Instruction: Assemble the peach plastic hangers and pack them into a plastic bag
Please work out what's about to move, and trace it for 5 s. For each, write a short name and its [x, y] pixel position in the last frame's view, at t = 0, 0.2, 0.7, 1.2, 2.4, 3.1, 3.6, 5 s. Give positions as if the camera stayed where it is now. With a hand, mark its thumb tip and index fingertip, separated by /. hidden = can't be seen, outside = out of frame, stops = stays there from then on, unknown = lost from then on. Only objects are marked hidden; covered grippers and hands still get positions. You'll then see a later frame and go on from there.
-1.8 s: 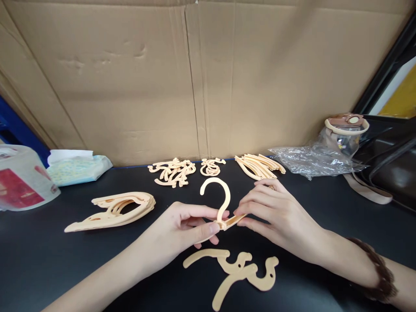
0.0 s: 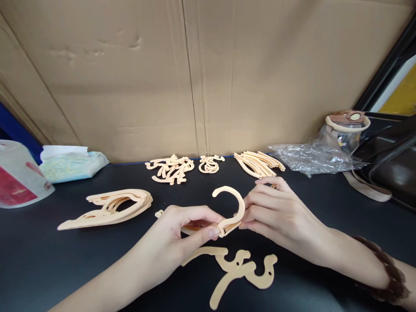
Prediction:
peach plastic hanger body with hook: [222, 227] [222, 227] [219, 220] [221, 219] [218, 214] [226, 207] [236, 188] [274, 186]
peach hanger end piece with notch: [220, 255] [220, 255] [220, 255] [220, 255] [220, 255] [220, 255] [220, 255] [215, 238]
left hand: [225, 227]/[231, 235] [226, 227]/[233, 234] [221, 221]/[226, 228] [222, 218]/[231, 219] [220, 217]/[227, 215] [217, 218]/[233, 202] [211, 213]/[221, 193] [223, 242]/[219, 246]
right hand: [243, 218]/[244, 225] [244, 218]/[246, 226] [240, 217]/[241, 223] [240, 215]/[240, 218] [237, 221]/[231, 218] [232, 218]/[247, 232] [240, 194]/[245, 213] [242, 204]/[233, 201]

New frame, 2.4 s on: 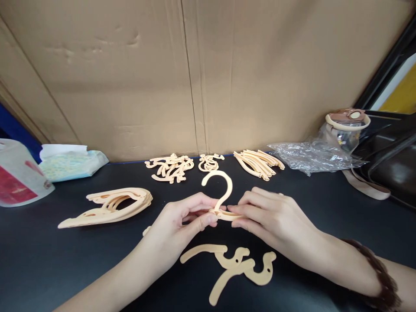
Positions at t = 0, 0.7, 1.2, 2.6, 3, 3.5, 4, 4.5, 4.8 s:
peach plastic hanger body with hook: [217, 212] [225, 205] [235, 186] [274, 184] [269, 183] [266, 185] [266, 186] stops
peach hanger end piece with notch: [219, 253] [219, 253] [219, 253] [214, 236] [196, 215] [199, 217] [199, 223] hidden hidden
left hand: [219, 215]/[226, 213] [216, 216]/[233, 200] [210, 211]/[221, 192] [222, 240]/[218, 244] [203, 218]/[202, 215] [214, 223]/[198, 225] [214, 226]/[196, 233] [216, 229]/[197, 236] [215, 229]/[198, 239]
right hand: [236, 219]/[230, 216] [231, 216]/[246, 230] [239, 193]/[245, 211] [242, 203]/[233, 200] [240, 208]/[230, 203] [237, 214]/[225, 210] [236, 218]/[225, 216] [235, 221]/[223, 217] [234, 222]/[223, 219]

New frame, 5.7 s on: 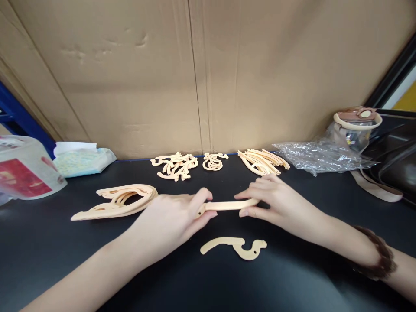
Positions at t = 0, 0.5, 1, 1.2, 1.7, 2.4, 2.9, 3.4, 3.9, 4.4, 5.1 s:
peach plastic hanger body with hook: [250, 202] [258, 189] [251, 199] [246, 197] [240, 213] [239, 209] [235, 220] [226, 211] [225, 210] [215, 224] [199, 241]
peach hanger end piece with notch: [202, 209] [213, 181] [205, 194] [202, 199] [192, 216] [200, 210] [195, 226] [190, 220] [185, 214] hidden hidden
peach hanger end piece with notch: [237, 244] [237, 244] [237, 244] [237, 244] [237, 244] [237, 244] [237, 244] [237, 247] [255, 234] [262, 228] [271, 204]
left hand: [210, 212]/[207, 204] [196, 201]/[218, 199] [206, 217]/[227, 212] [190, 208]/[220, 207] [194, 185]/[201, 169] [209, 214]/[220, 183] [202, 207]/[213, 205] [206, 226]/[199, 216] [198, 224]/[204, 209] [190, 205]/[191, 217] [196, 208]/[214, 204]
right hand: [240, 212]/[236, 201] [249, 202]/[246, 172] [247, 204]/[238, 178] [248, 197]/[244, 163] [244, 215]/[236, 209] [245, 212]/[241, 208] [239, 225]/[239, 221] [248, 256]/[246, 237] [256, 199]/[243, 202] [255, 211]/[252, 213] [264, 209]/[255, 201]

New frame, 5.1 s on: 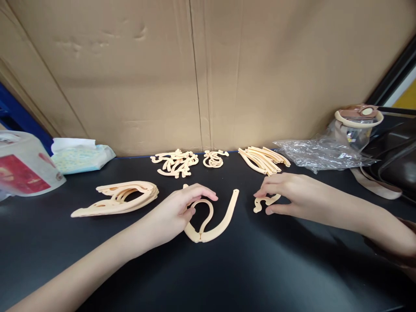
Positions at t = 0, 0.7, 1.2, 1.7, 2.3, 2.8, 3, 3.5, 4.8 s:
peach plastic hanger body with hook: [200, 237] [181, 235] [173, 213] [179, 208] [179, 209] [185, 209] [185, 209] [183, 208] [218, 226]
peach hanger end piece with notch: hidden [196, 195] [206, 193] [204, 187] [184, 171] [188, 172] [189, 173] [177, 176] hidden
peach hanger end piece with notch: [272, 200] [256, 199] [255, 210] [257, 210] [251, 217] [258, 221] [259, 223] [262, 224] [262, 216]
left hand: [197, 205]/[215, 201] [199, 197]/[210, 187] [227, 228]/[224, 220] [224, 219]/[227, 223] [222, 218]/[225, 223] [227, 225]/[237, 220] [228, 227]/[236, 229] [229, 225]/[235, 233] [218, 229]/[228, 205]
right hand: [265, 205]/[256, 198] [259, 194]/[245, 197] [247, 220]/[242, 211] [244, 225]/[242, 216] [245, 223]/[244, 220] [250, 245]/[249, 229] [248, 247]/[248, 232] [248, 249]/[251, 229] [268, 211]/[261, 221]

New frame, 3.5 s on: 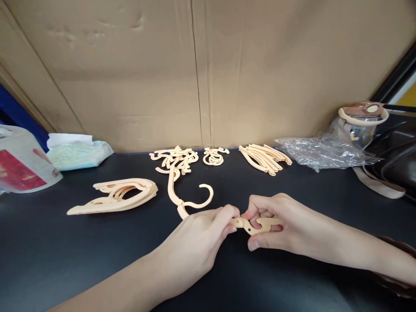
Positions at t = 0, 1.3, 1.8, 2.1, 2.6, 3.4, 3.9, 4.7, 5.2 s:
peach plastic hanger body with hook: [181, 206] [217, 225] [222, 225] [222, 225] [225, 224] [222, 200] [216, 185] [245, 202] [241, 206]
peach hanger end piece with notch: [176, 173] hidden hidden hidden hidden hidden hidden hidden [212, 202]
peach hanger end piece with notch: [263, 224] [263, 216] [257, 210] [259, 210] [265, 222] [279, 144] [260, 196] [268, 155] [222, 185]
left hand: [229, 224]/[235, 232] [217, 228]/[228, 204] [215, 233]/[221, 198] [209, 227]/[220, 201] [210, 226]/[221, 221] [214, 211]/[211, 214] [214, 202]/[209, 204] [214, 221]/[225, 205] [220, 207]/[215, 210]
right hand: [248, 249]/[252, 229] [269, 210]/[262, 220] [259, 205]/[239, 207] [264, 215]/[255, 196] [265, 212]/[264, 219] [277, 156]/[275, 155] [259, 210]/[244, 189] [252, 192]/[249, 198] [251, 203]/[239, 192]

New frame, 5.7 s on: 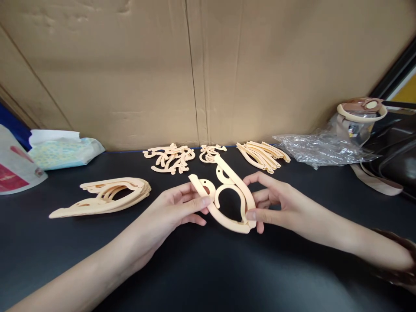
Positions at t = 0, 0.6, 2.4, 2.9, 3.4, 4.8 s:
peach plastic hanger body with hook: [233, 206] [224, 237] hidden hidden [113, 193] hidden
peach hanger end piece with notch: [207, 188] [217, 197] hidden hidden hidden hidden
peach hanger end piece with notch: [223, 174] [236, 199] hidden hidden hidden hidden
right hand: [243, 214]/[238, 192] [239, 215]/[237, 228] [244, 224]/[235, 232] [246, 229]/[235, 233] stops

